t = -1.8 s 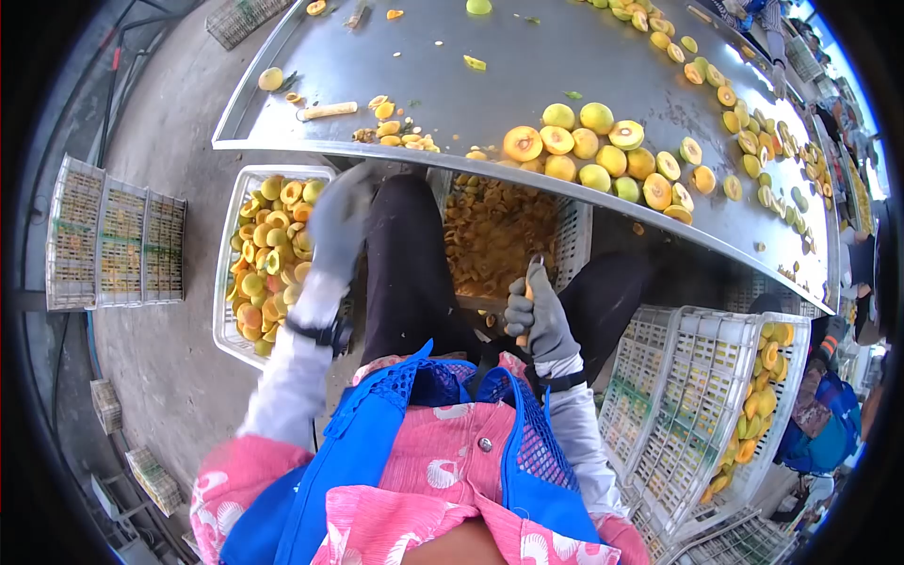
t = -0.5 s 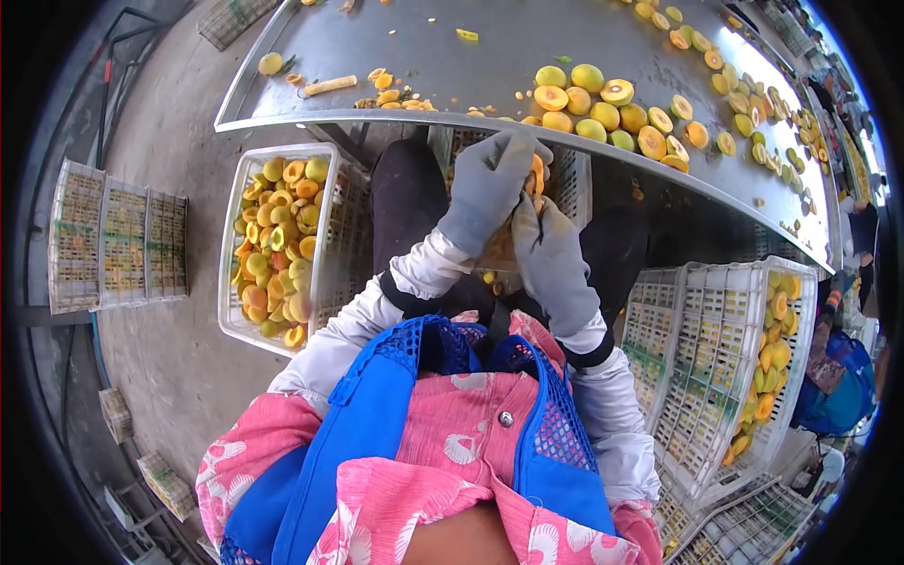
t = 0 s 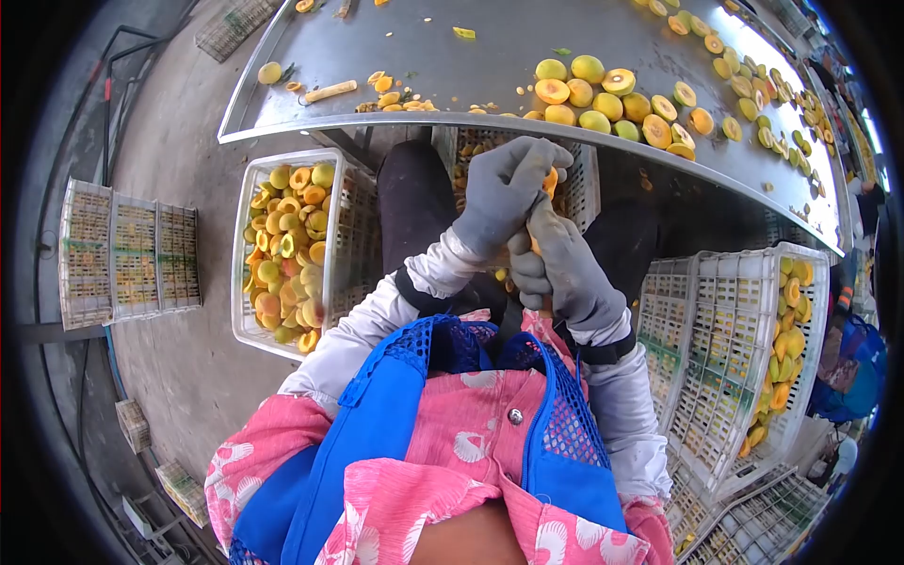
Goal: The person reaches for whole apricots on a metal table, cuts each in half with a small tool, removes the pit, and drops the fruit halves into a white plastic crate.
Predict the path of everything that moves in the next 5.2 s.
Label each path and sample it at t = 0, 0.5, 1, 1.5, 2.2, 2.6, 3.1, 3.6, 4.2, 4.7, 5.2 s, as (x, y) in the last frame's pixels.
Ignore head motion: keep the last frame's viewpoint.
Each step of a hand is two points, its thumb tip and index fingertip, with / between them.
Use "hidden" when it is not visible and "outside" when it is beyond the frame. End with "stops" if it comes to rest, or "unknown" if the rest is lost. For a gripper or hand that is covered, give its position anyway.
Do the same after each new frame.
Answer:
small wooden-handled pitting tool: (537, 240) (527, 228) (532, 233) (571, 230) (597, 165) (598, 182) (586, 234) (556, 229) (538, 244) (524, 244) (579, 255)
orange apricot half: (552, 90) (552, 90) (552, 90) (552, 90) (593, 134) (612, 146) (615, 175) (489, 157) hidden hidden hidden
left hand: (546, 142)/(564, 158) (538, 147)/(562, 172) (258, 254)/(254, 266) (541, 92)/(524, 79) (588, 111)/(601, 108) (601, 110)/(629, 120) (612, 147)/(631, 155) (498, 144)/(500, 148) (310, 278)/(279, 265) (245, 248)/(222, 243) (565, 83)/(574, 56)
right hand: (539, 196)/(523, 242) (540, 193)/(523, 232) (544, 193)/(526, 228) (582, 201)/(559, 233) (583, 157)/(567, 176) (584, 176)/(583, 174) (602, 191)/(577, 226) (565, 194)/(553, 217) (539, 213)/(528, 232) (532, 211)/(514, 239) (578, 239)/(563, 255)

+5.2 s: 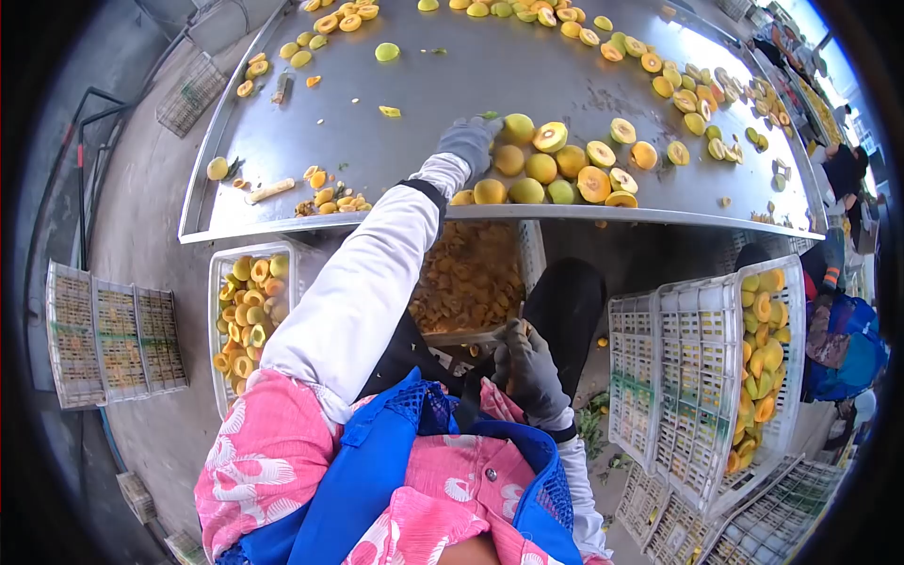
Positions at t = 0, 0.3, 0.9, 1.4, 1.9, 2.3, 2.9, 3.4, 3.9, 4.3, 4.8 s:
small wooden-handled pitting tool: (517, 336) (505, 283) (468, 288) (463, 296) (497, 289) (486, 290) (488, 298) (475, 295) (448, 306) (443, 333) (445, 335)
yellow-green apricot half: (490, 130) (463, 180) (459, 259) (462, 256) (453, 247) (468, 256) (457, 267) (459, 266) (460, 269) (458, 265) (461, 272)
left hand: (491, 153)/(498, 121) (449, 163)/(469, 174) (412, 226)/(463, 237) (439, 246)/(444, 221) (420, 222)/(466, 229) (446, 258)/(467, 246) (473, 282)/(466, 249) (455, 269)/(462, 253) (426, 244)/(462, 259) (436, 244)/(465, 258) (443, 248)/(478, 275)
right hand: (514, 321)/(501, 338) (492, 284)/(488, 298) (450, 293)/(467, 289) (442, 302)/(461, 298) (478, 284)/(472, 300) (460, 281)/(481, 266) (471, 299)/(473, 304) (453, 299)/(461, 293) (444, 301)/(442, 325) (447, 290)/(439, 340) (452, 294)/(442, 342)

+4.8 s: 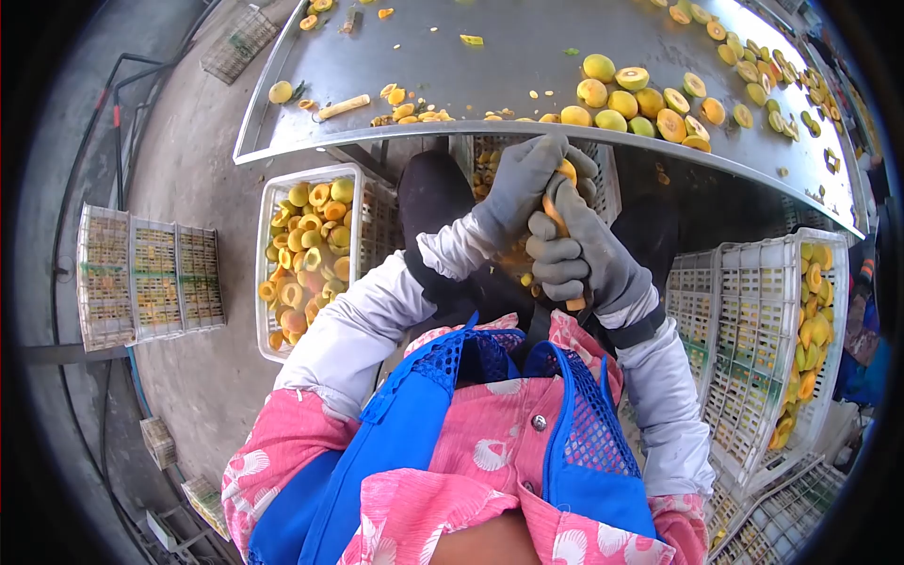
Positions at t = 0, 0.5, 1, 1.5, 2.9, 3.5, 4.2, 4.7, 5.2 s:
small wooden-handled pitting tool: (557, 223) (549, 217) (553, 236) (533, 269) (583, 182) (584, 190) (560, 245) (542, 236) (540, 229)
yellow-green apricot half: (565, 172) (562, 180) (442, 177) hidden hidden hidden hidden hidden hidden
yellow apricot half: (592, 93) (592, 93) (592, 93) (592, 93) (577, 151) (579, 157) (570, 185) (563, 190) (502, 170)
left hand: (558, 137)/(587, 171) (565, 156)/(580, 183) (408, 162)/(450, 155) (277, 318)/(270, 321) (577, 129)/(587, 122) (560, 140)/(592, 129) (570, 158)/(574, 175) (558, 164)/(572, 188) (473, 152)/(490, 154)
right hand: (567, 180)/(553, 232) (556, 181)/(545, 227) (539, 193)/(538, 216) (513, 234)/(515, 253) (577, 188)/(564, 200) (565, 190)/(560, 192) (563, 199)/(556, 260) (553, 200)/(541, 246) (543, 190)/(534, 229)

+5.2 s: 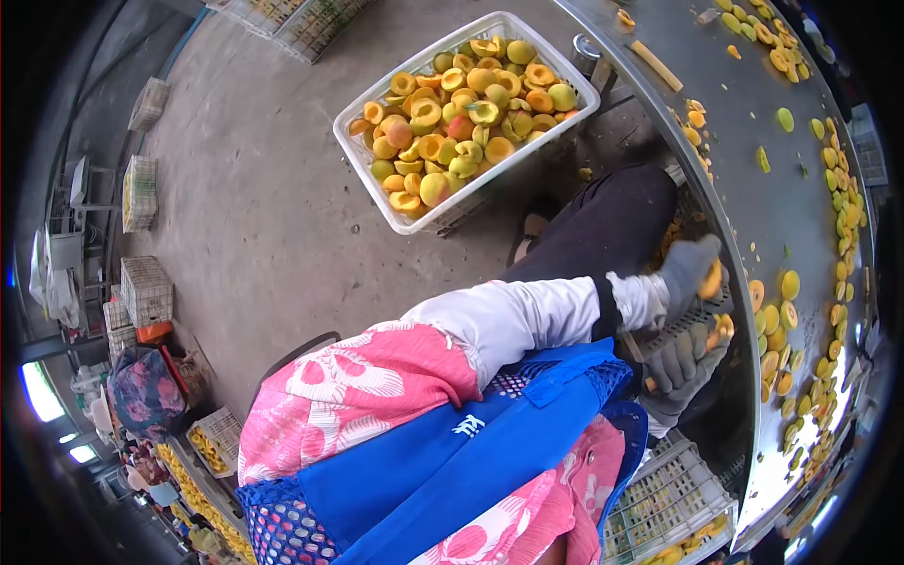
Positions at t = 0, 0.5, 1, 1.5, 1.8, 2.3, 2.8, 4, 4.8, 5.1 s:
small wooden-handled pitting tool: (696, 350) (656, 340) (671, 354) (735, 364) (731, 362) (723, 353) (723, 355) (655, 352) (675, 392) (689, 410)
yellow apricot half: (709, 277) (362, 121) hidden hidden hidden hidden hidden hidden hidden hidden
yellow-orange apricot half: (754, 294) (754, 294) (754, 294) (765, 316) (754, 350) (748, 343) (750, 351) hidden hidden hidden
left hand: (717, 249)/(718, 261) (371, 115)/(353, 110) (753, 271)/(757, 253) (777, 314)/(768, 304) (770, 329)/(764, 333) (769, 311)/(775, 320) (771, 336)/(775, 339) (453, 121)/(448, 130) (777, 312)/(789, 305) (782, 302)/(797, 298)
right hand: (722, 334)/(698, 349) (676, 326)/(655, 333) (697, 344)/(673, 345) (737, 363)/(716, 360) (732, 355)/(715, 347) (720, 344)/(711, 347) (722, 345)/(713, 341) (674, 341)/(652, 347) (697, 387)/(667, 387) (705, 410)/(681, 403)

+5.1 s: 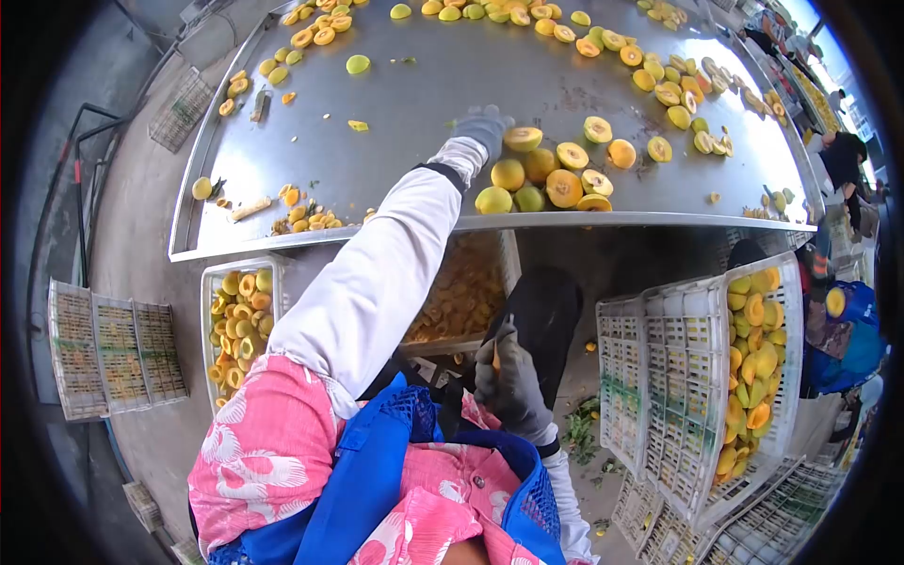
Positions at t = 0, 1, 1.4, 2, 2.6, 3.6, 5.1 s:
small wooden-handled pitting tool: (499, 353) (426, 310) (424, 310) (411, 340) (398, 372) (440, 335) (434, 286)
yellow-green apricot half: (479, 146) (407, 273) (405, 288) (403, 294) (428, 315) hidden hidden
yellow apricot half: (507, 174) (507, 174) (507, 174) (507, 174) (507, 174) (507, 174) (409, 244)
left hand: (498, 148)/(507, 121) (370, 265)/(410, 239) (372, 293)/(405, 256) (379, 275)/(413, 275) (413, 295)/(438, 307) (237, 336)/(227, 335) (409, 248)/(409, 221)
right hand: (513, 331)/(483, 359) (410, 307)/(408, 329) (410, 311)/(408, 322) (393, 333)/(399, 352) (403, 335)/(400, 383) (445, 308)/(431, 333) (421, 281)/(423, 305)

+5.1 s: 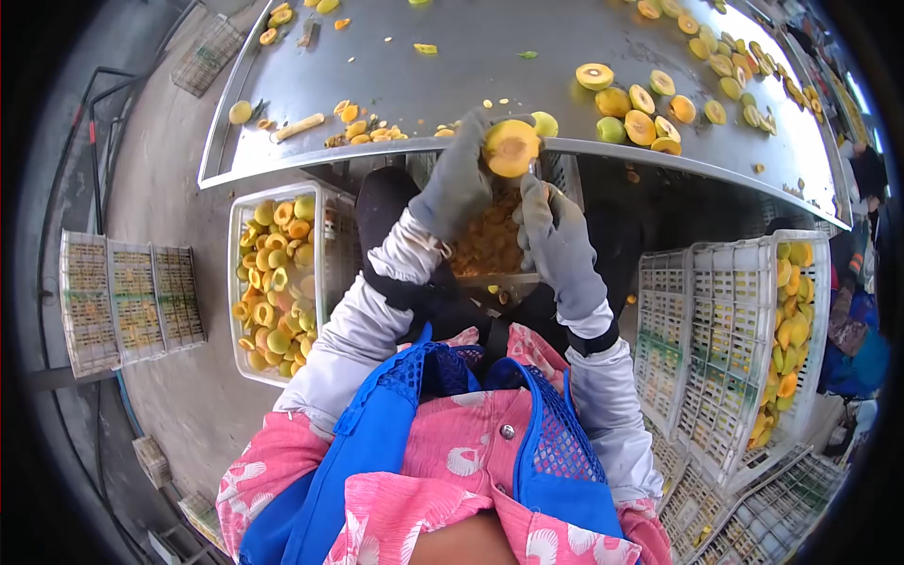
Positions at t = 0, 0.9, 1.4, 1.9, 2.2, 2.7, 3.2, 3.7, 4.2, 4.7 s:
small wooden-handled pitting tool: (538, 189) (508, 260) (507, 255) (495, 248) (512, 240) (549, 238) (541, 194) (519, 215) (501, 227) (485, 244)
yellow apricot half: (510, 147) (517, 194) (526, 213) (276, 217) hidden hidden hidden hidden hidden hidden
green-yellow apricot half: (542, 126) (542, 126) (542, 126) (542, 126) (542, 126) (531, 122) (515, 117) (503, 176) (495, 196) (492, 205)
apricot pit with orange flesh: hidden hidden hidden (491, 214) (513, 216) (556, 217) (546, 176) (531, 187) (519, 216) hidden
left hand: (514, 149)/(514, 123) (506, 167)/(523, 173) (523, 192)/(534, 202) (288, 206)/(282, 208) (380, 157)/(375, 146) (555, 110)/(537, 91) (515, 101)/(520, 98) (496, 159)/(518, 160) (479, 158)/(512, 172) (480, 167)/(503, 185)
right hand: (529, 181)/(521, 211) (512, 215)/(494, 260) (517, 224)/(509, 269) (507, 210)/(489, 251) (508, 211)/(500, 246) (546, 221)/(536, 250) (534, 185)/(516, 217) (501, 209)/(497, 228) (482, 227)/(488, 233) (481, 226)/(481, 264)

